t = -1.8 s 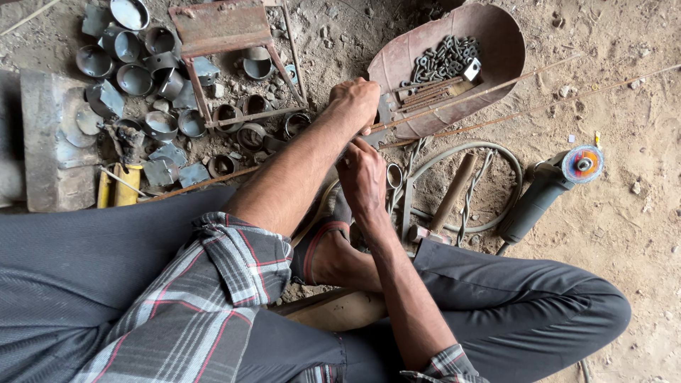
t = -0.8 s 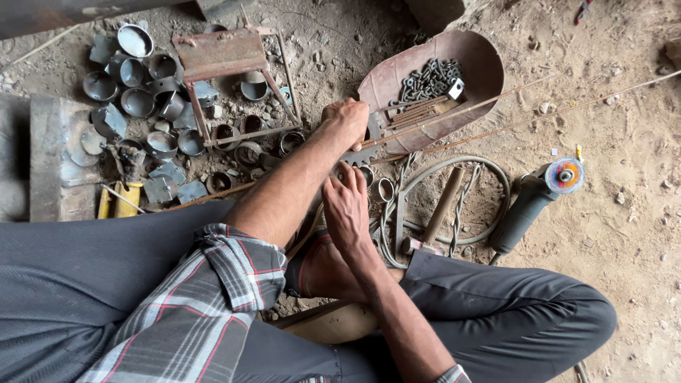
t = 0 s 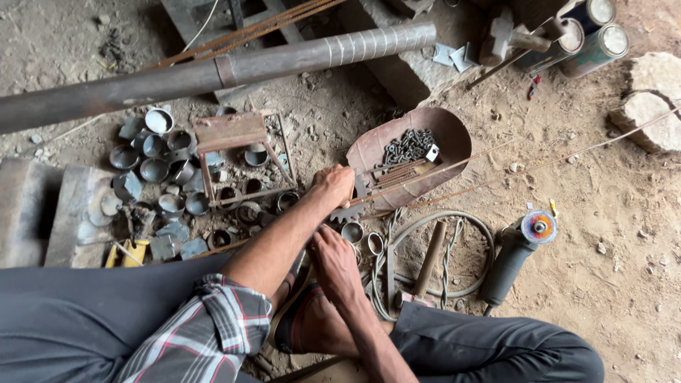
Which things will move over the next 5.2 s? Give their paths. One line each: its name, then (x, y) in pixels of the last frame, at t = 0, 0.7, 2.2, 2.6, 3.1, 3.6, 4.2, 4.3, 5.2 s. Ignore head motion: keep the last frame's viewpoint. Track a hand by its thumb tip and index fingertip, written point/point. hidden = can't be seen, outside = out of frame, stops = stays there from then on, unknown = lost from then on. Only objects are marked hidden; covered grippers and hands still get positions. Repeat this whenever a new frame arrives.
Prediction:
right hand: (312, 250)/(314, 238) (288, 271)/(291, 234) (291, 266)/(302, 227) (298, 262)/(312, 229) (312, 256)/(309, 227) (309, 247)/(314, 234) (334, 224)/(332, 217) stops

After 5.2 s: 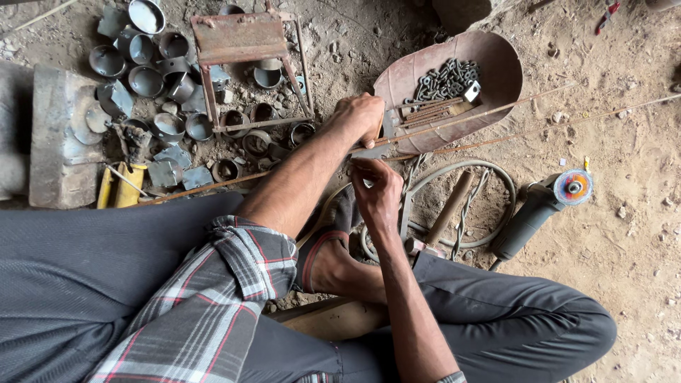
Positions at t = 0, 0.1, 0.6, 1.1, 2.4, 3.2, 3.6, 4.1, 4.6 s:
right hand: (352, 170)/(354, 160) (353, 170)/(355, 160) (348, 168)/(353, 158) (345, 167)/(350, 157) (345, 168)/(349, 161) (345, 173)/(351, 174) stops

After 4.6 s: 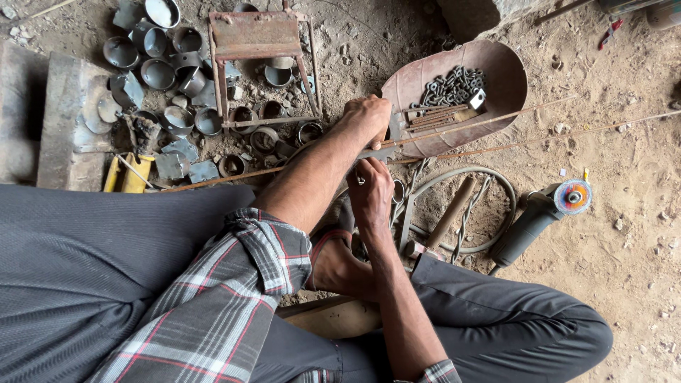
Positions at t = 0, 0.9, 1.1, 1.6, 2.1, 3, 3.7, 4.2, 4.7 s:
long thin rusty metal rod: (383, 144) (383, 143) (383, 143) (383, 140) (371, 152) (360, 149) (359, 145) (369, 154) (376, 161)
left hand: (374, 139)/(367, 123) (375, 143)/(368, 124) (374, 142)/(368, 124) (373, 133)/(368, 122) (321, 124)/(317, 119) (320, 122)/(319, 130) (321, 129)/(315, 129) (311, 167)/(314, 151) (317, 175)/(320, 165)
right hand: (349, 172)/(358, 172) (349, 171)/(356, 170) (349, 169)/(355, 165) (350, 171)/(355, 170) (366, 165)/(366, 156) (348, 141)/(344, 145) (360, 159)/(357, 160) (410, 219)/(406, 209) (418, 227)/(415, 221)

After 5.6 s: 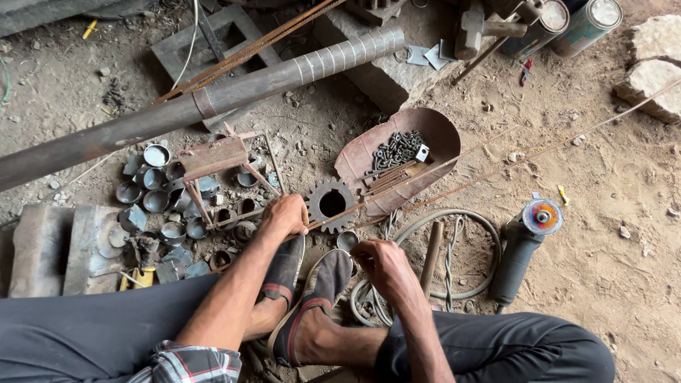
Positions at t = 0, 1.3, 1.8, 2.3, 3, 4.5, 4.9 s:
left hand: (305, 233)/(304, 224) (303, 231)/(303, 221) (300, 228)/(297, 221) (301, 231)/(297, 221) (301, 231)/(299, 221) (329, 204)/(333, 197) (334, 204)/(338, 199)

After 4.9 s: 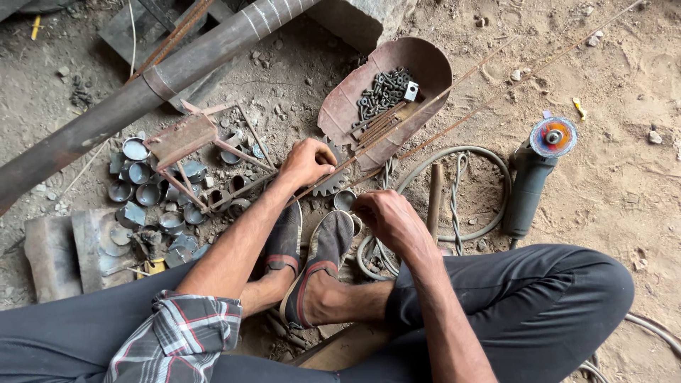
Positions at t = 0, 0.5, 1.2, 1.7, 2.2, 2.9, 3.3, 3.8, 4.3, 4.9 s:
long thin rusty metal rod: (335, 172) (334, 172) (339, 170) (348, 167) stops
right hand: (356, 212)/(354, 208) (360, 213)/(356, 207) (360, 215)/(357, 212) (352, 221)/(351, 216) (353, 222)/(351, 219) stops

